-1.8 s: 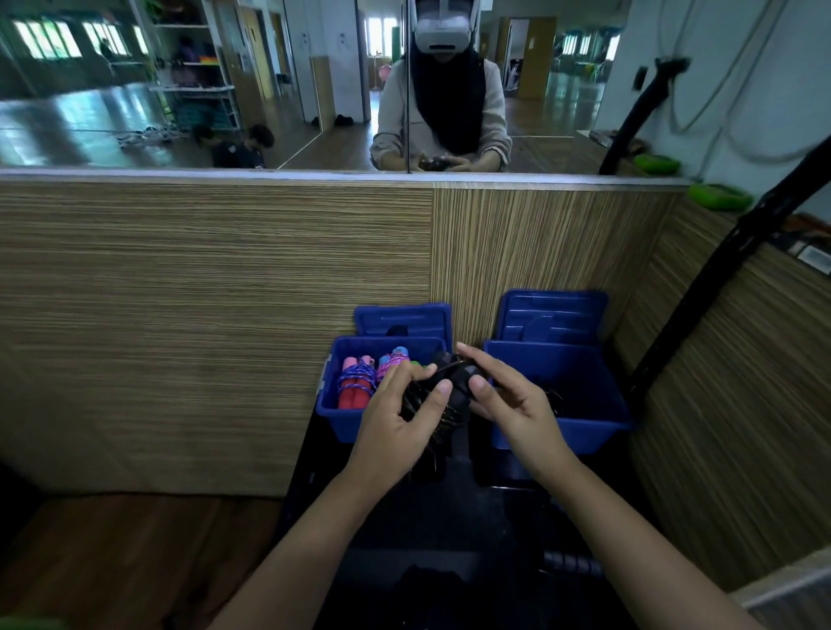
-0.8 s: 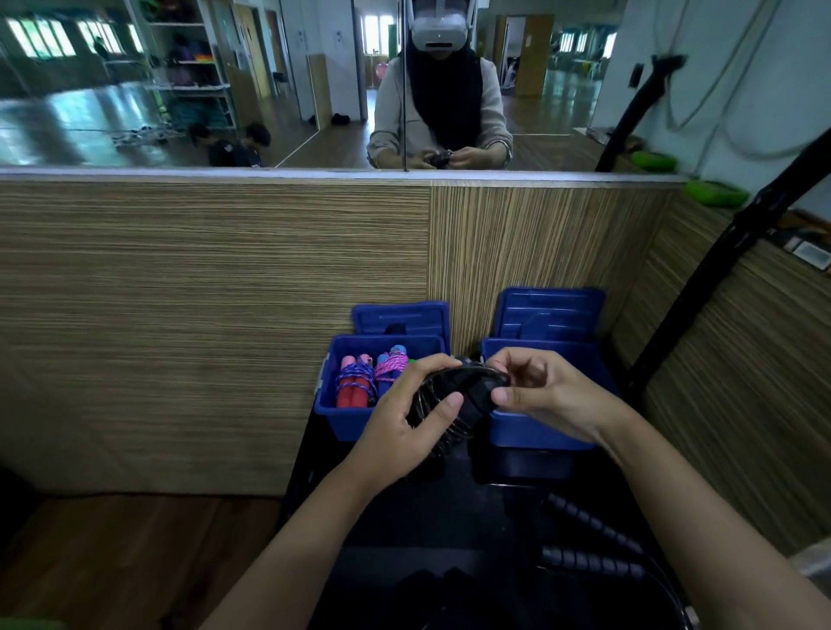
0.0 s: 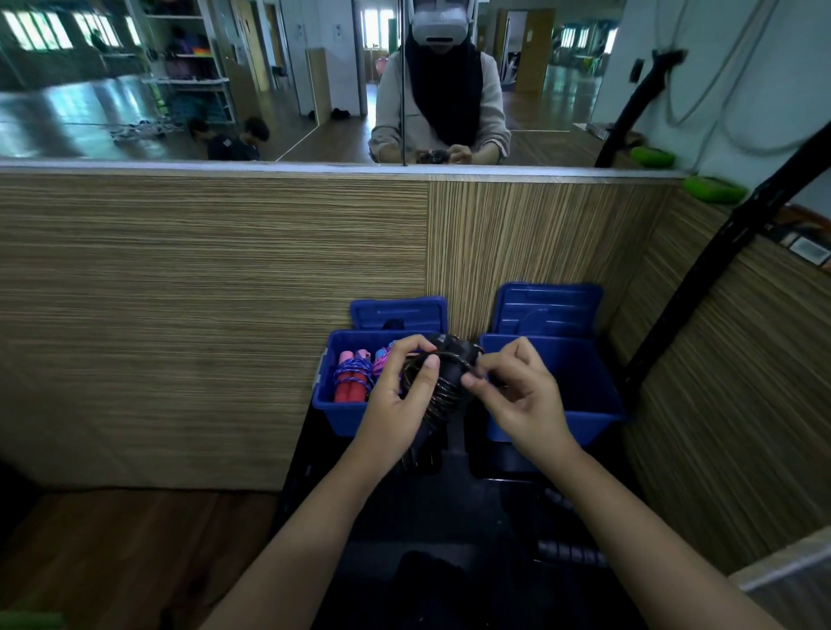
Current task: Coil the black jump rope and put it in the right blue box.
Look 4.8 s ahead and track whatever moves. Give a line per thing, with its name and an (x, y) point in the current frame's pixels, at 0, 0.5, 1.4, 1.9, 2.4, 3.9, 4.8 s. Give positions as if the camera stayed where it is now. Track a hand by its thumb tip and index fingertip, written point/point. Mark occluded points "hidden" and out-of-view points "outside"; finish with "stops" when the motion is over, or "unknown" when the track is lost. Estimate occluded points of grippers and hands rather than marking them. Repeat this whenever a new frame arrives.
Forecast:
black jump rope: (441, 387) (431, 379) (458, 391) (547, 388) (575, 377) (556, 390) (565, 390)
left hand: (440, 358)/(444, 353) (425, 351)/(426, 346) (456, 370)/(435, 341) (536, 373)/(527, 347) (547, 397)/(550, 372) (543, 385)/(538, 373) (585, 533)/(578, 489)
right hand: (463, 378)/(471, 376) (431, 384)/(447, 352) (449, 408)/(479, 352) (539, 392)/(564, 364) (574, 375)/(595, 355) (555, 397)/(565, 366) (619, 581)/(604, 511)

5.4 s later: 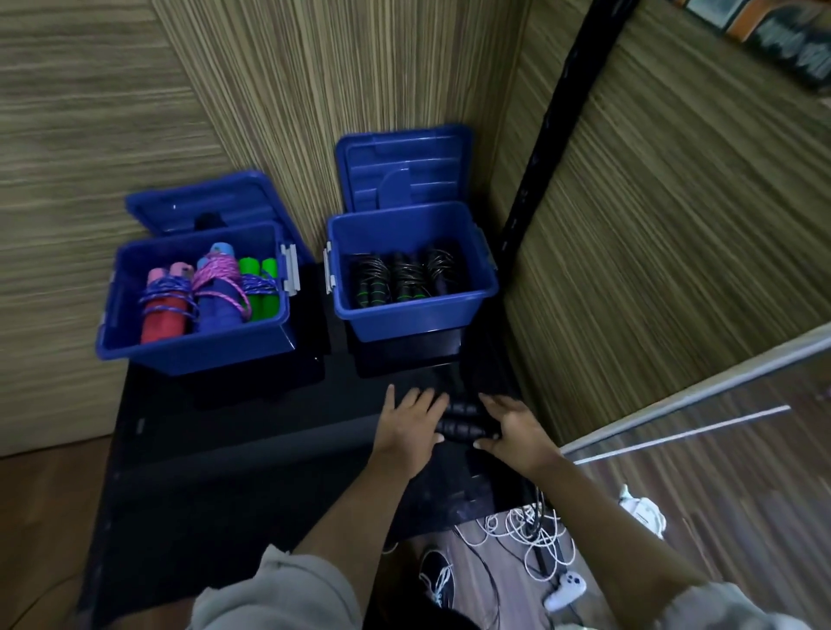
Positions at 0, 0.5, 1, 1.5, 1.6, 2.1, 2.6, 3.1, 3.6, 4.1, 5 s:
black jump rope: (462, 420) (406, 443) (412, 448) (356, 300) (305, 250) (182, 189) (128, 200) (129, 218) (317, 361) (72, 174) (233, 312)
left hand: (440, 430)/(442, 386) (398, 472)/(377, 419) (397, 481)/(378, 442) (352, 316)/(326, 260) (302, 257)/(260, 203) (157, 180)/(101, 144) (120, 192)/(64, 151) (107, 250)/(37, 143) (211, 466)/(205, 306) outside (70, 412)/(47, 255)
right hand: (476, 442)/(481, 390) (439, 449)/(440, 422) (456, 445)/(433, 414) (406, 304)/(406, 265) (376, 285)/(374, 247) (249, 316)/(239, 357) (253, 377)/(247, 397) (329, 345)/(329, 327) (273, 278)/(263, 281) (189, 403)/(162, 400) (101, 292)/(70, 336)

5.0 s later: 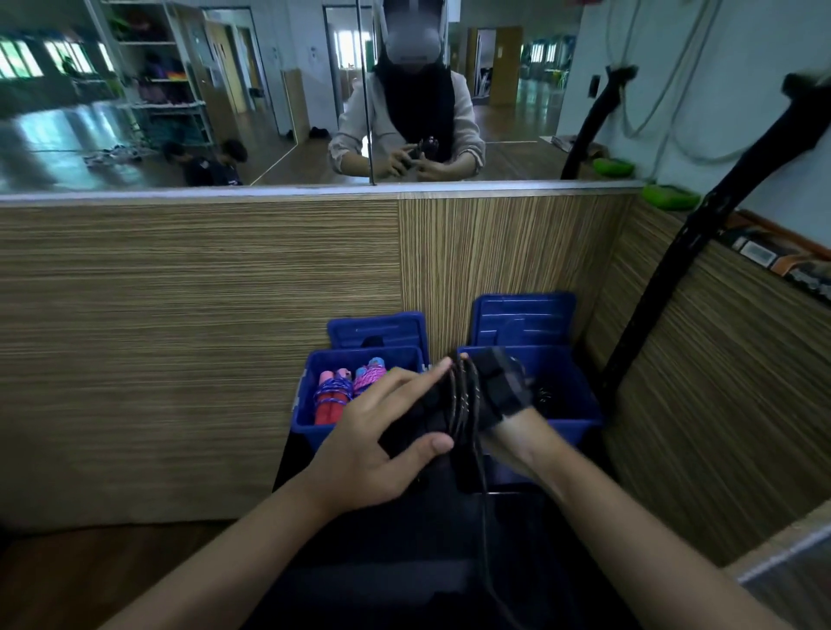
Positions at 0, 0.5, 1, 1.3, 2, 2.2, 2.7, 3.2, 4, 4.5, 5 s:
black jump rope: (457, 400) (352, 371) (461, 460) (337, 336) (453, 448) (389, 352) (367, 451) (379, 369) (396, 408) (410, 408) (419, 429)
left hand: (449, 428)/(441, 354) (361, 385)/(346, 346) (445, 494)/(458, 404) (336, 348)/(314, 301) (442, 495)/(438, 386) (392, 376)/(364, 316) (363, 473)/(357, 408) (381, 394)/(358, 335) (410, 436)/(383, 386) (449, 414)/(410, 374) (453, 434)/(427, 394)
right hand: (440, 375)/(437, 393) (405, 469)/(400, 468) (434, 405)/(423, 407) (392, 457)/(379, 472) (437, 394)/(425, 400) (410, 417)/(397, 431) (428, 444)/(412, 435) (392, 425)/(394, 440) (446, 410)/(444, 409) (449, 391)/(440, 385) (461, 410)/(452, 409)

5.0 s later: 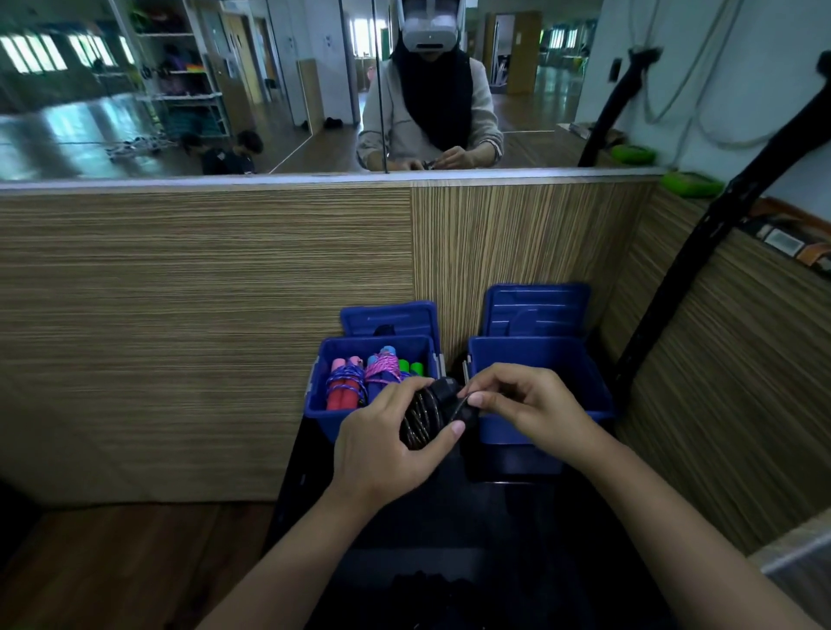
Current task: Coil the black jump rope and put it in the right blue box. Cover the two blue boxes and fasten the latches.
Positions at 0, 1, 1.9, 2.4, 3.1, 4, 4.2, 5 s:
black jump rope: (428, 413) (434, 390) (453, 372) (455, 383) (452, 390) (434, 393) (429, 392) (536, 361)
left hand: (461, 419)/(437, 379) (436, 388)/(427, 351) (467, 357)/(442, 312) (465, 357)/(468, 337) (453, 362)/(454, 348) (431, 358)/(438, 344) (426, 360)/(435, 345) (498, 358)/(494, 345)
right hand: (470, 396)/(462, 395) (469, 368)/(461, 373) (475, 360)/(472, 340) (478, 347)/(454, 350) (467, 347)/(460, 349) (413, 444)/(441, 379) (409, 445)/(441, 377) (530, 381)/(545, 360)

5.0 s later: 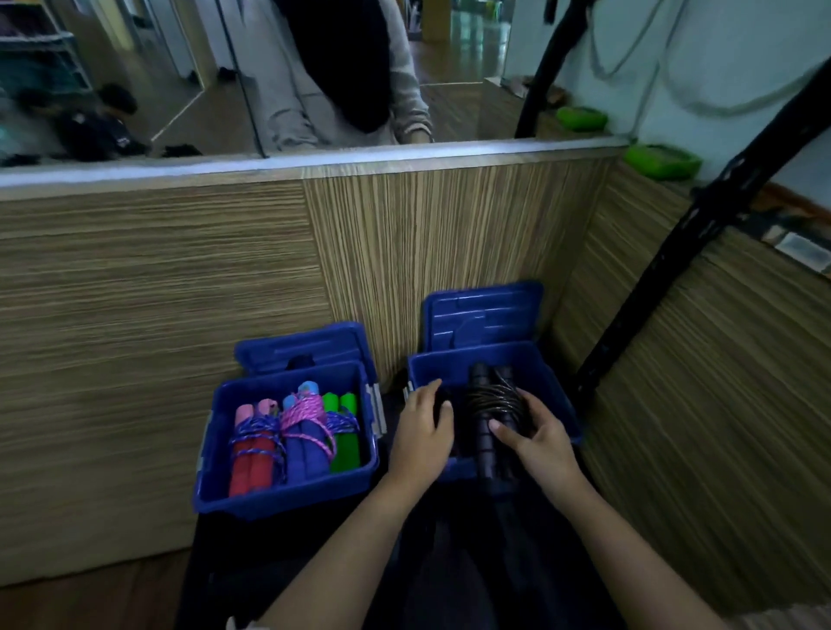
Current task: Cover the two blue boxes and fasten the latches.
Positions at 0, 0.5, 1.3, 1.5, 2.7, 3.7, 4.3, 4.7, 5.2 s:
black jump rope: (496, 413) (466, 390) (477, 397) (477, 397) hidden hidden hidden hidden hidden
blue box lid with handle: (482, 317) (482, 317) (493, 312) (496, 307) (486, 395) (496, 398) (495, 393) (497, 392) (484, 401)
left hand: (446, 400)/(440, 377) (438, 397)/(420, 373) (446, 302)/(445, 301) (469, 293)/(468, 290) (476, 408)/(471, 401) (402, 409)/(412, 406) (422, 406)/(415, 398) (429, 400)/(419, 383) (514, 398)/(496, 356)
right hand: (488, 427)/(502, 393) (464, 405)/(477, 364) (488, 313)/(487, 276) (500, 302)/(497, 278) (523, 396)/(535, 383) (427, 413)/(434, 379) (442, 398)/(434, 368) (446, 398)/(435, 368) (523, 376)/(523, 364)

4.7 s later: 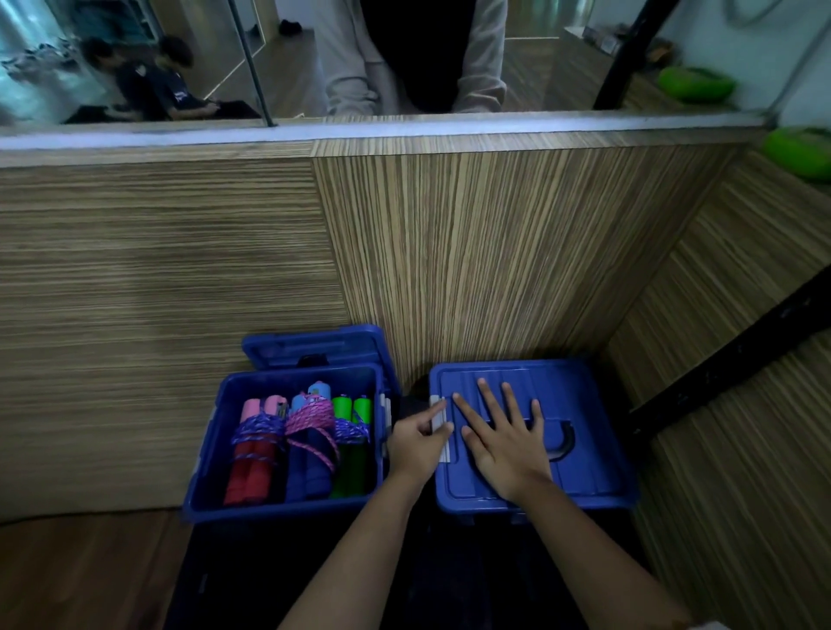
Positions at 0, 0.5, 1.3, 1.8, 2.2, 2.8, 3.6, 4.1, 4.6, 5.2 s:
blue box lid with handle: (532, 434) (516, 436) stops
blue box lid with handle: (316, 349) (316, 349) (316, 349) (316, 349) (316, 349) (316, 349) (306, 339) (292, 377) (304, 448) (289, 436)
left hand: (450, 423)/(441, 400) (552, 436)/(536, 380) (573, 447)/(576, 405) (576, 447)/(576, 402) (506, 484)/(490, 433) (363, 436)/(372, 416) (207, 457)/(195, 422) (195, 442)/(217, 457) (202, 444)/(215, 442) (194, 444)/(213, 444)
right hand: (469, 431)/(461, 388) (567, 412)/(568, 393) (602, 424)/(596, 421) (599, 435)/(590, 421) (562, 456)/(569, 444) (464, 428)/(474, 401) (372, 301)/(360, 288) (380, 358)/(395, 349) (386, 446)/(412, 432) (199, 460)/(238, 405)

